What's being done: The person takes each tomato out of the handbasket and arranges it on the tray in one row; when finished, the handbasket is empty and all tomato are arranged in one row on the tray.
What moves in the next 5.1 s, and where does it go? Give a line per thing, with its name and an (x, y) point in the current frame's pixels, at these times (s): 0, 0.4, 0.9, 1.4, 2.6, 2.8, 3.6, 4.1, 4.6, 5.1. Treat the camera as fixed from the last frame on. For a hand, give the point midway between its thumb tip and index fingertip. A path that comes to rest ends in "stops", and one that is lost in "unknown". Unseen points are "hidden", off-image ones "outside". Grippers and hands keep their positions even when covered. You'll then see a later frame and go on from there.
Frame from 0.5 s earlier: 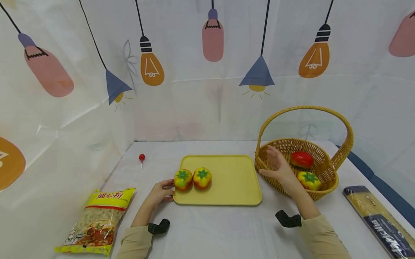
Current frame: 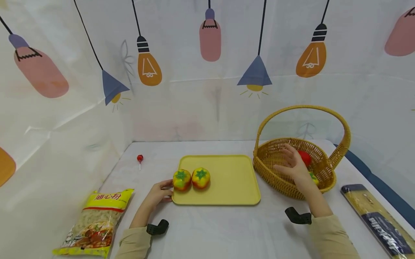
yellow-red tomato with green stem: (312, 179) (312, 179) (312, 179) (312, 179) (296, 172) (296, 168) (291, 156) (285, 157) (277, 157) (269, 158)
right hand: (283, 154) (296, 153) (308, 155) (305, 165) (296, 170) (296, 164) (292, 152) (286, 155) (277, 156) (270, 157)

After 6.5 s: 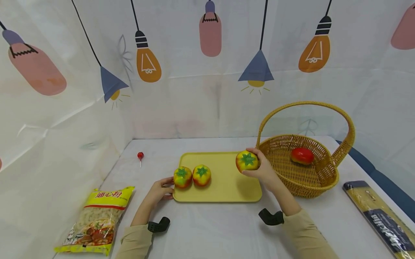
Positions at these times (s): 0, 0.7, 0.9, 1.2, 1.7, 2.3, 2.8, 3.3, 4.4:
yellow-red tomato with green stem: (247, 162) (234, 168) (230, 170) (226, 173) (224, 175) stops
right hand: (246, 161) (233, 167) (228, 170) (224, 172) (222, 173) (219, 173) (219, 171) (226, 167) (257, 154)

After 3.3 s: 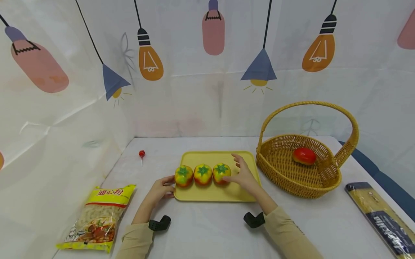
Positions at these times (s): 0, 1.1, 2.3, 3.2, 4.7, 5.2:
right hand: (228, 167) (259, 154) (294, 140) (304, 129) (301, 154) (301, 148)

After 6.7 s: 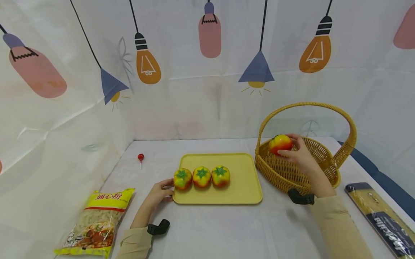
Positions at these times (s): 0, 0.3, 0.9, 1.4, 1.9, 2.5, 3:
yellow-red tomato with green stem: (281, 145) (277, 147) (261, 155) (247, 164) (243, 172) (242, 175) (241, 175)
right hand: (285, 142) (283, 144) (267, 154) (252, 165) (246, 173) (242, 175) (241, 176)

